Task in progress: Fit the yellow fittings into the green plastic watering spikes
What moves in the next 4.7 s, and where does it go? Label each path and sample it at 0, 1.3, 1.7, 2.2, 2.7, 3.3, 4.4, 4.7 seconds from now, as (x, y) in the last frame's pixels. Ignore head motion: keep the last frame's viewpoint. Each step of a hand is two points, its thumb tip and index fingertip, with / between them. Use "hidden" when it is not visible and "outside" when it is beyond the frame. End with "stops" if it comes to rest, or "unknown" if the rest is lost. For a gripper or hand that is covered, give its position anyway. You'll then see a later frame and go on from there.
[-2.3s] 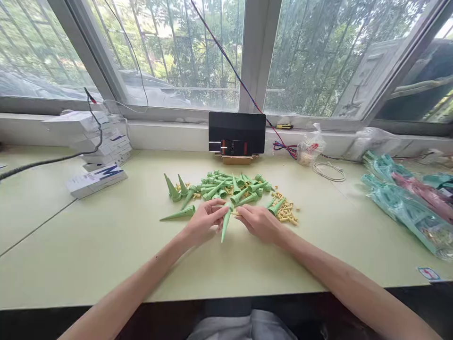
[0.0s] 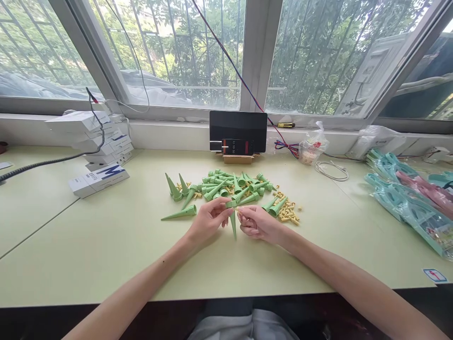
right hand: (238, 209)/(243, 219) (239, 218)/(245, 225) (238, 220)/(241, 227) (235, 222)/(242, 230) (238, 219)/(244, 226) (236, 222)/(242, 230) (235, 222)/(244, 231) (234, 224)/(240, 231)

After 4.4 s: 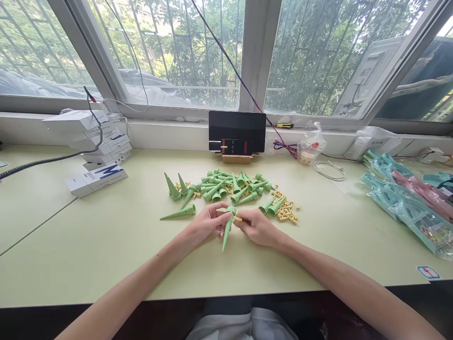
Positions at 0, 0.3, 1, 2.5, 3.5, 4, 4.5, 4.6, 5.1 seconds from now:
green plastic watering spike: (229, 227) (229, 227) (229, 224) (228, 222) (228, 226) (229, 217) (228, 220) (227, 222) (227, 224)
small yellow fitting: (238, 219) (238, 219) (238, 217) (235, 216) (234, 218) (236, 210) (234, 213) (233, 215) (233, 217)
left hand: (233, 214)/(233, 213) (234, 215)/(235, 210) (234, 214)/(234, 209) (234, 210)/(238, 205) (235, 213)/(238, 207) (233, 207)/(234, 202) (233, 209)/(234, 201) (234, 211)/(237, 203) (235, 212)/(240, 205)
right hand: (234, 222)/(243, 230) (233, 224)/(238, 231) (235, 221)/(239, 230) (239, 207)/(235, 229) (235, 212)/(235, 230) (238, 206)/(238, 219) (237, 207)/(238, 222) (236, 210)/(238, 224) (236, 210)/(238, 227)

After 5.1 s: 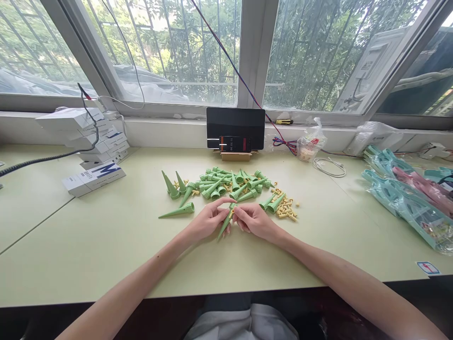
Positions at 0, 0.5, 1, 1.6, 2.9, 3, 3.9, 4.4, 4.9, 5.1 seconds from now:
small yellow fitting: hidden hidden hidden hidden hidden hidden (276, 188) (276, 182) (240, 201) (233, 207)
left hand: (233, 210)/(238, 203) (231, 205)/(232, 199) (229, 209)/(229, 208) (229, 207)/(232, 203) (226, 205)/(220, 213) (226, 205)/(218, 215) (226, 205)/(219, 215) (226, 206)/(227, 208) (231, 213)/(230, 210) (232, 217)/(232, 215)
right hand: (235, 208)/(237, 225) (236, 205)/(239, 216) (238, 208)/(241, 218) (238, 208)/(238, 213) (277, 186)/(274, 188) (277, 187)/(274, 188) (277, 186)/(274, 188) (277, 182)/(275, 186) (243, 202)/(241, 205) (237, 210)/(234, 214)

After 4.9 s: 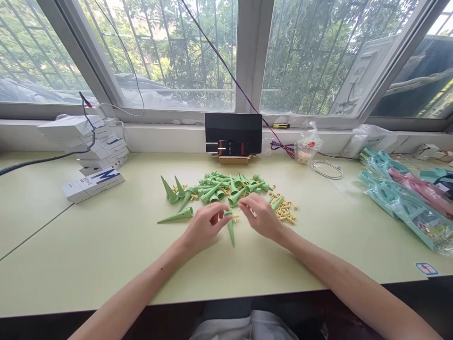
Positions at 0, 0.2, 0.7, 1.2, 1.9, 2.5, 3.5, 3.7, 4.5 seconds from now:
small yellow fitting: (239, 205) (232, 211) (232, 211) (233, 212) (233, 213) (235, 212) (235, 215) (238, 212) (241, 204)
left hand: (230, 217)/(229, 214) (232, 221)/(231, 219) (229, 215)/(231, 218) (228, 214)/(230, 217) (228, 214)/(228, 220) (228, 215)/(229, 218) (228, 217)/(228, 223) (228, 216)/(225, 225) (225, 209)/(225, 216)
right hand: (242, 206)/(240, 209) (236, 214)/(233, 218) (235, 213)/(233, 214) (234, 212)/(234, 212) (235, 211)/(234, 212) (239, 205)/(239, 217) (236, 208)/(235, 217) (238, 206)/(235, 215) (242, 202)/(242, 206)

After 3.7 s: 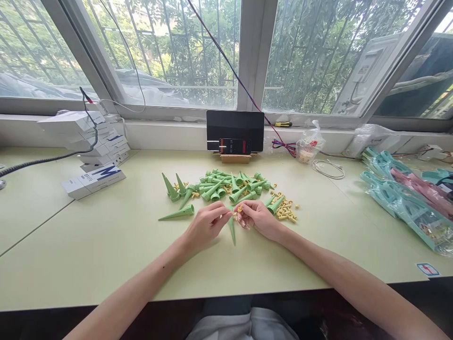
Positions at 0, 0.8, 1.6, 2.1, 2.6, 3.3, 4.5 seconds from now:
green plastic watering spike: (232, 227) (232, 227) (232, 227) (232, 227) (231, 226) (229, 218) (229, 219)
small yellow fitting: (236, 217) (236, 217) (236, 217) (236, 217) (236, 217) (233, 208) (232, 209)
small yellow fitting: (239, 210) (242, 202) (242, 201) (244, 200) (243, 201) (241, 203) (237, 208)
left hand: (228, 214)/(226, 223) (226, 207)/(226, 214) (227, 208)/(226, 210) (230, 211)/(228, 207) (228, 211)/(230, 210) (226, 205)/(225, 206) (228, 206)/(227, 205)
right hand: (239, 205)/(236, 213) (243, 200)/(243, 204) (243, 202)/(241, 200) (244, 200)/(243, 201) (243, 201)/(243, 207) (242, 203)/(242, 207) (236, 210)/(237, 210)

